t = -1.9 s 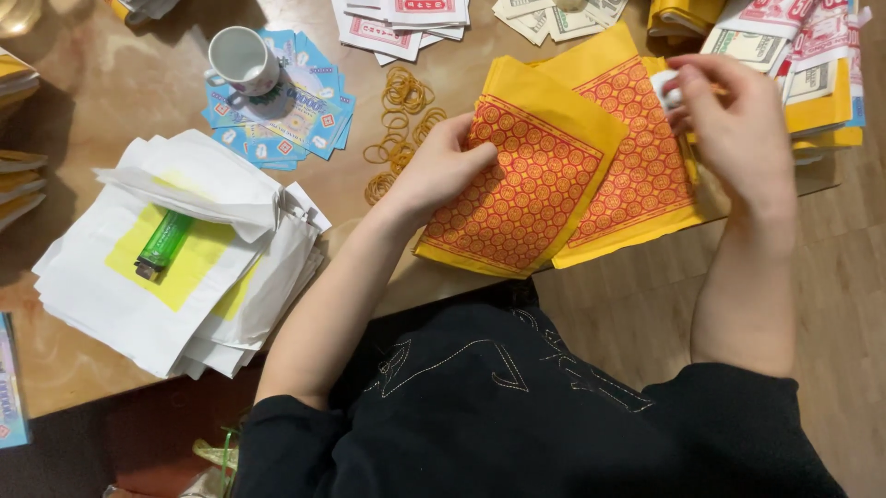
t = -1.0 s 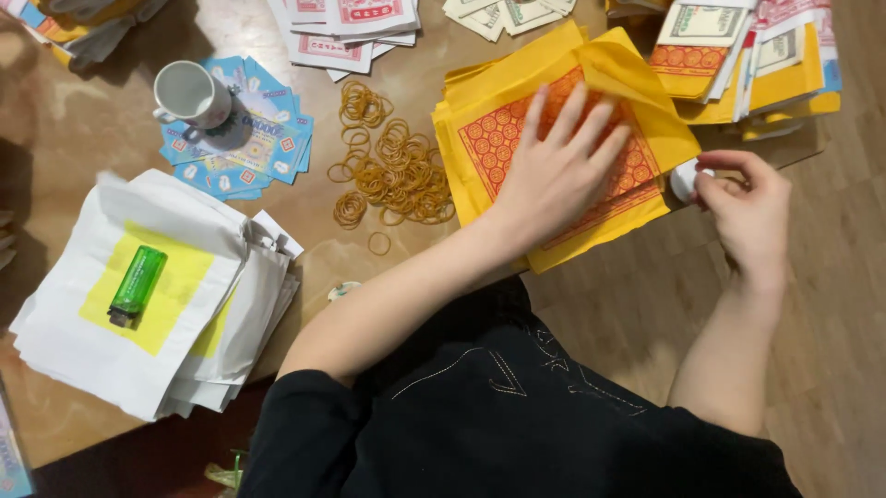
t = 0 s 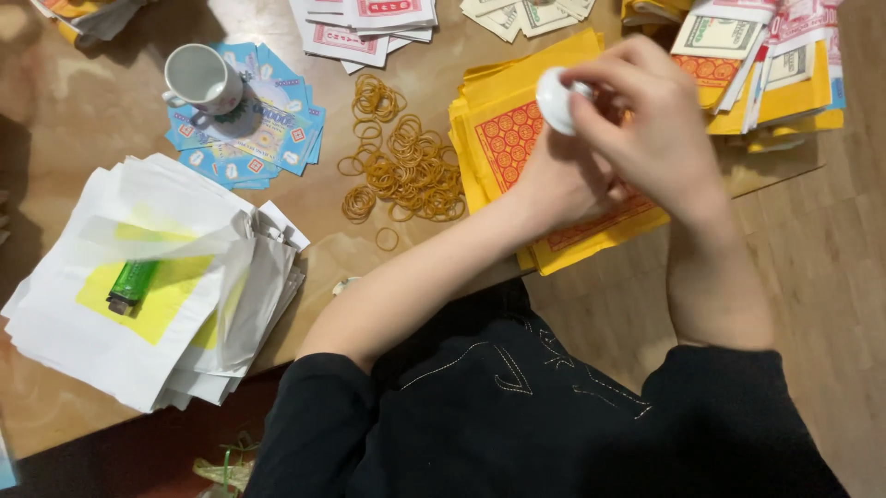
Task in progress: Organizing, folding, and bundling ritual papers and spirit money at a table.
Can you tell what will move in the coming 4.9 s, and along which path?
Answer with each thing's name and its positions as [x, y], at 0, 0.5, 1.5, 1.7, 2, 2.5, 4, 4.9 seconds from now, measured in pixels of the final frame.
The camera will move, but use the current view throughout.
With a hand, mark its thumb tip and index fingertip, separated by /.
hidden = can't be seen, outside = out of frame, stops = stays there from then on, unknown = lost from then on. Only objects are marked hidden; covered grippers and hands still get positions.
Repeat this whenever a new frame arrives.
white ceramic lid: [562, 100] [598, 72] [567, 117] stops
yellow joss paper sheets with red pattern: [574, 155] [560, 151] [544, 170] stops
small white mug: [202, 79] [202, 79] [202, 79] [202, 79] [231, 52] [202, 51] [164, 74] [164, 74]
left hand: [620, 175]/[619, 142] [626, 190]/[625, 167] [522, 373]/[547, 353] [472, 332]/[473, 315] [194, 93]/[188, 55] [201, 83]/[181, 23] [301, 368]/[301, 365] [286, 339]/[281, 338]
right hand: [580, 88]/[577, 63] [610, 67]/[607, 52] [355, 375]/[361, 373] [338, 355]/[342, 353] [244, 150]/[233, 137] [237, 142]/[196, 113] [544, 301]/[541, 304] [550, 348]/[549, 345]

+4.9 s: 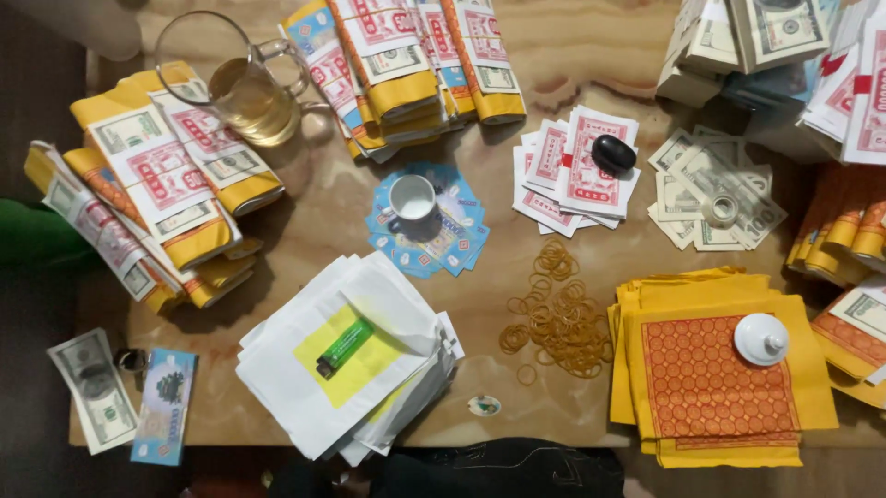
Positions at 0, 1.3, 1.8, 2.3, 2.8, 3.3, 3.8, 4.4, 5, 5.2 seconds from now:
white ceramic lid: [760, 339] [735, 310] [820, 332] [729, 330] [718, 314] stops
yellow joss paper sheets with red pattern: [723, 373] [707, 356] [706, 315] [719, 304] [531, 347] [479, 371] [473, 364] [441, 417] stops
white joss paper sheets with yellow square: [343, 353] [343, 353] [343, 353] [343, 353] [343, 353] [343, 353] [343, 353] [343, 353] [300, 317] [288, 307]
green lighter: [345, 347] [345, 347] [345, 347] [345, 347] [345, 347] [345, 347] [345, 347] [302, 322] [272, 298] [212, 317]
left hand: [349, 396]/[344, 393] [678, 392]/[677, 374] [668, 366]/[678, 349] [682, 301]/[696, 276] [486, 356]/[473, 313] [450, 372]/[441, 341] [471, 357]/[476, 324] [303, 342]/[295, 332] [278, 311]/[270, 297] [237, 325]/[215, 306]
right hand: outside/[588, 495] [734, 315]/[754, 300] [844, 340]/[856, 328] [751, 339]/[771, 337] [585, 350]/[622, 283] [521, 349]/[526, 319] [495, 405]/[489, 381] [365, 425]/[343, 415] [326, 362]/[309, 350] [322, 345]/[306, 338]

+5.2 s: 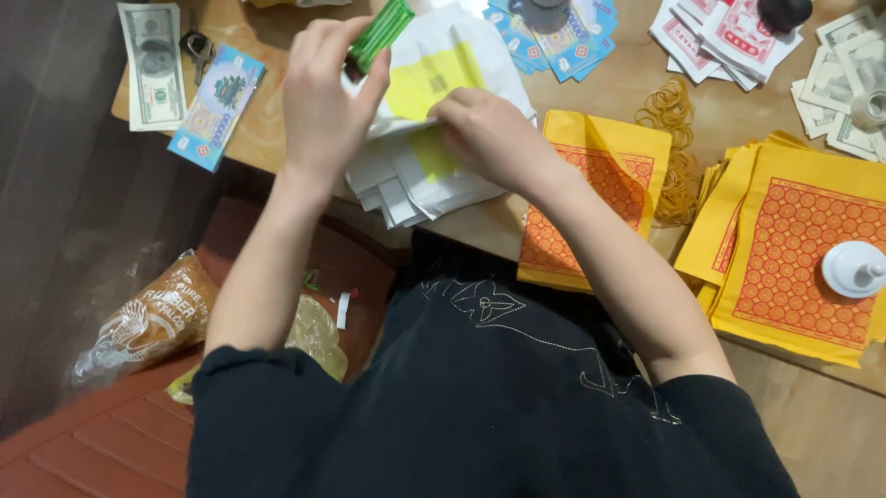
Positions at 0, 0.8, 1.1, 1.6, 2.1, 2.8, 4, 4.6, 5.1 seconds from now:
white joss paper sheets with yellow square: [432, 80] [561, 70] [580, 251] [595, 258] [596, 212] [590, 244] [609, 208] stops
green lighter: [379, 36] [445, 120] stops
left hand: [393, 64]/[380, 31] [465, 77]/[452, 10] [528, 75]/[607, 108] [613, 191]/[606, 186] [640, 145]/[645, 139] [582, 222]/[596, 216] [649, 148]/[665, 119] [636, 247]/[663, 177] [641, 254]/[662, 176]
right hand: [449, 136]/[437, 122] [637, 101]/[627, 71] [658, 287]/[635, 250] [651, 258]/[635, 233] [621, 274]/[618, 252] [618, 280]/[617, 261] [628, 279]/[632, 256] [650, 283]/[668, 268] [683, 278]/[656, 255]

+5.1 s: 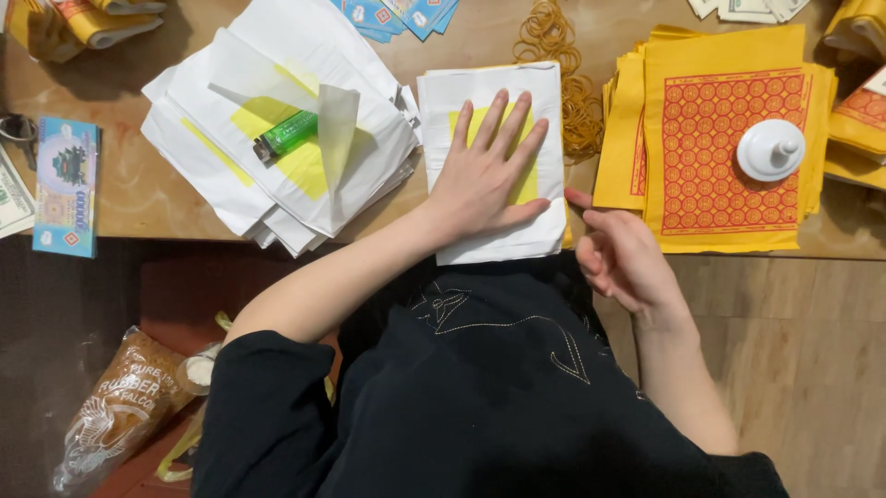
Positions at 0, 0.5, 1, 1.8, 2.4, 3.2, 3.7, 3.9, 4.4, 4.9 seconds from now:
yellow joss paper sheets with red pattern: hidden hidden hidden hidden hidden outside [475, 119] [480, 156] [491, 230] [509, 299]
white joss paper sheets with yellow square: [494, 163] [498, 162] [495, 163] [495, 163] [495, 164] [528, 34] outside [557, 36] [507, 244] [519, 341]
left hand: [547, 204]/[542, 117] [551, 208]/[548, 123] [524, 271]/[547, 225] [518, 253]/[545, 220] [514, 255]/[535, 223] [420, 59]/[411, 28] outside [431, 48]/outside [423, 236]/[445, 208] [409, 275]/[446, 256]
right hand: [593, 216]/[568, 196] [572, 262]/[571, 224] [579, 273]/[577, 224] [573, 188]/[555, 159] [479, 109]/[480, 79] outside outside [677, 10]/outside [564, 240]/[545, 219] [618, 292]/[590, 272]

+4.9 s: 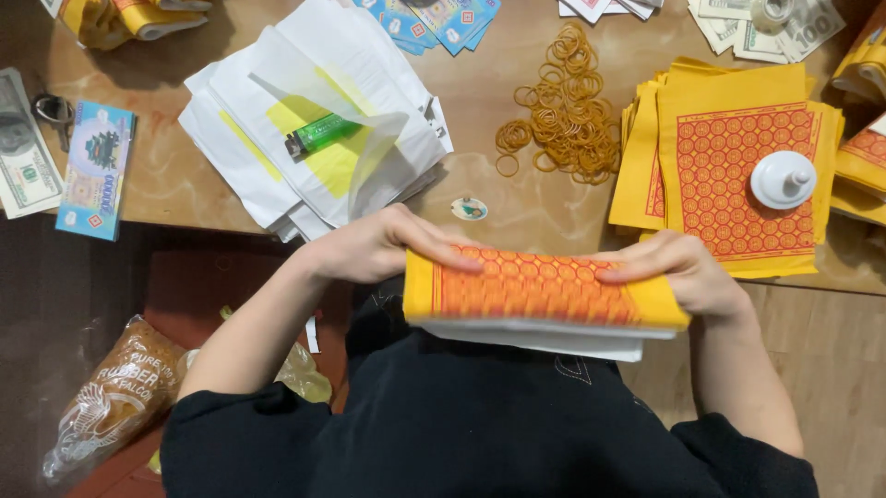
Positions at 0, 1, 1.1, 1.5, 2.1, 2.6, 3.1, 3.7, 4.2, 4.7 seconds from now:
yellow joss paper sheets with red pattern: [543, 288] [572, 157] [581, 155] [581, 165] [605, 198] [606, 250] [642, 162] [605, 121] [620, 107] [559, 165]
white joss paper sheets with yellow square: [540, 336] [621, 166] [632, 146] [664, 106] [623, 174] [625, 258] [647, 174] [669, 84] [690, 82] [614, 149]
left hand: [438, 265]/[477, 247] [551, 135]/[574, 119] [554, 137]/[571, 117] [574, 168]/[555, 123] [581, 227]/[579, 176] [565, 251]/[573, 224] [564, 242]/[576, 211] [571, 179]/[576, 154] [564, 219]/[567, 203] [550, 63]/[569, 99]
right hand: [633, 296]/[608, 275] [715, 107]/[656, 50] [687, 106]/[675, 38] [643, 141]/[625, 90] [633, 226]/[613, 147] [586, 250]/[592, 211] [721, 113]/[675, 79] [648, 77]/[634, 39] [663, 66]/[647, 36] [576, 155]/[564, 112]

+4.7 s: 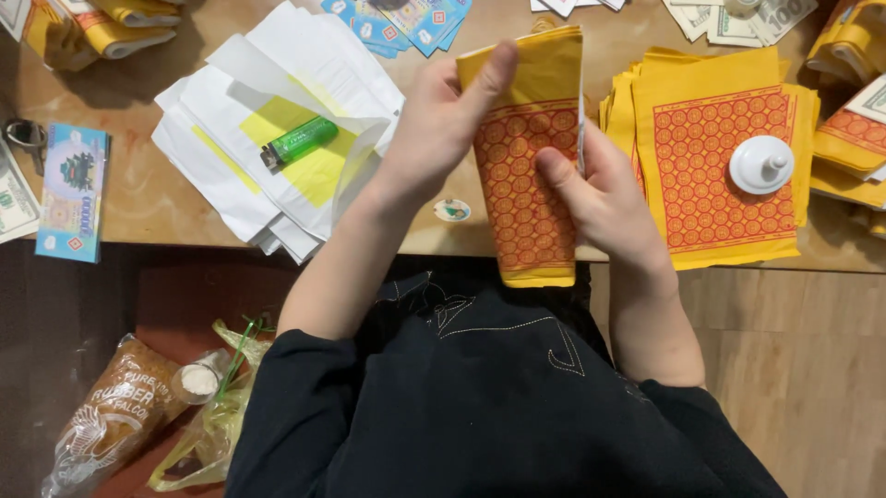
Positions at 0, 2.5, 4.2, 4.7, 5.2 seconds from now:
yellow joss paper sheets with red pattern: [529, 163] [502, 114] [286, 114] stops
white joss paper sheets with yellow square: [581, 145] [550, 114] [323, 124] stops
imitation 100-dollar note: hidden [713, 20] [244, 131] [238, 120] [238, 122]
left hand: [509, 63]/[535, 97] [498, 102]/[506, 91] [244, 129]/[260, 90] [224, 119]/[239, 83] [228, 118]/[242, 81]
right hand: [545, 153]/[532, 110] outside outside outside unknown

